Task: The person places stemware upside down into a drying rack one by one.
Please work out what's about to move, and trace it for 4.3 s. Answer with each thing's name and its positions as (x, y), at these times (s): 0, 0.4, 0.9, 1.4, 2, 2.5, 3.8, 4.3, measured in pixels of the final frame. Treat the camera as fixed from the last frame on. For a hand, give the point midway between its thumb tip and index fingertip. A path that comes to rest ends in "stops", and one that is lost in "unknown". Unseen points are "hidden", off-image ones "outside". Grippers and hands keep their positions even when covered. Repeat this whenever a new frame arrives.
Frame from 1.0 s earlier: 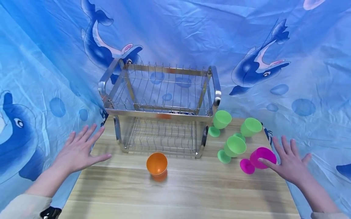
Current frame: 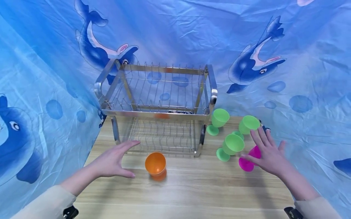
orange plastic wine glass: (156, 166) (156, 166) (156, 166) (156, 165) (158, 164) (163, 156) (175, 150) (176, 149)
left hand: (134, 159) (144, 163) (150, 163) (152, 165) (154, 162) (156, 153) (164, 146) (164, 145)
right hand: (246, 144) (238, 143) unknown

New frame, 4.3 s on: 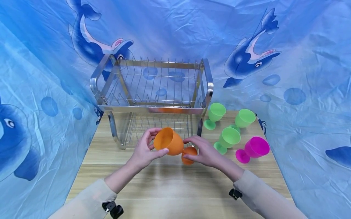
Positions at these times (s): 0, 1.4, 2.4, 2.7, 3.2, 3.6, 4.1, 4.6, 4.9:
left hand: (161, 140) (160, 145) (165, 150) (165, 150) (163, 151) (162, 150) (157, 149) (158, 149) (161, 149)
right hand: (180, 151) (185, 152) (187, 150) (187, 151) (186, 151) (187, 148) (191, 154) (187, 161) (185, 153)

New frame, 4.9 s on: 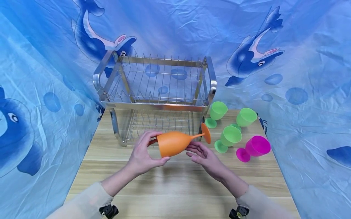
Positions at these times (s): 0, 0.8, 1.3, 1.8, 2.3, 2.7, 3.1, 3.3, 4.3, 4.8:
right hand: (187, 150) (184, 140) (187, 140) (188, 138) (187, 138) (185, 141) (184, 142) (184, 141) (182, 139) (183, 139)

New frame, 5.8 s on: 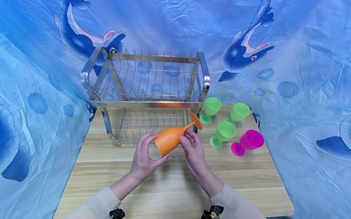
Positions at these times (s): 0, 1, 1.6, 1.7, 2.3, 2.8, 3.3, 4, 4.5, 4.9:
orange plastic wine glass: (174, 136) (175, 138) (175, 138) (175, 138) (183, 135) (189, 134) (197, 126) (203, 111) (200, 109) (200, 106)
left hand: (159, 145) (160, 146) (159, 146) (159, 146) (139, 140) (91, 113) (85, 108) (89, 107) (67, 85) (77, 79)
right hand: (180, 135) (176, 134) (176, 133) (177, 133) (186, 130) (193, 129) (203, 120) (210, 102) (207, 101) (208, 98)

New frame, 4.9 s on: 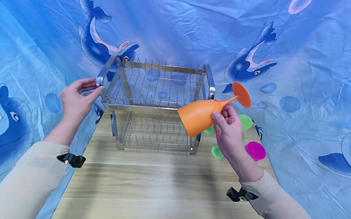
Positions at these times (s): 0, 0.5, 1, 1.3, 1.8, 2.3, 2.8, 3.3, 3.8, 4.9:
orange plastic wine glass: (206, 113) (206, 87) (196, 61) (192, 61) (189, 68) (189, 71) (187, 72) stops
left hand: (94, 82) (95, 81) (95, 81) (95, 82) (95, 82) (95, 82) (95, 82) (95, 82) (95, 82) (86, 97)
right hand: (213, 106) (213, 79) (198, 52) (189, 53) (185, 60) (185, 64) (183, 65) (181, 65) (186, 62) (235, 94)

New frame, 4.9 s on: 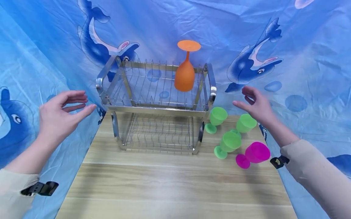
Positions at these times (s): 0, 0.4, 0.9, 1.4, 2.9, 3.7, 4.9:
green plastic wine glass: (229, 144) (229, 144) (229, 144) (229, 144) (228, 142) (223, 147) (195, 148)
left hand: (85, 99) (92, 119) (113, 137) (126, 143) (132, 147) (159, 146) (188, 149)
right hand: (238, 94) (237, 115) (236, 138) (232, 146) (226, 144) (220, 149) (193, 149)

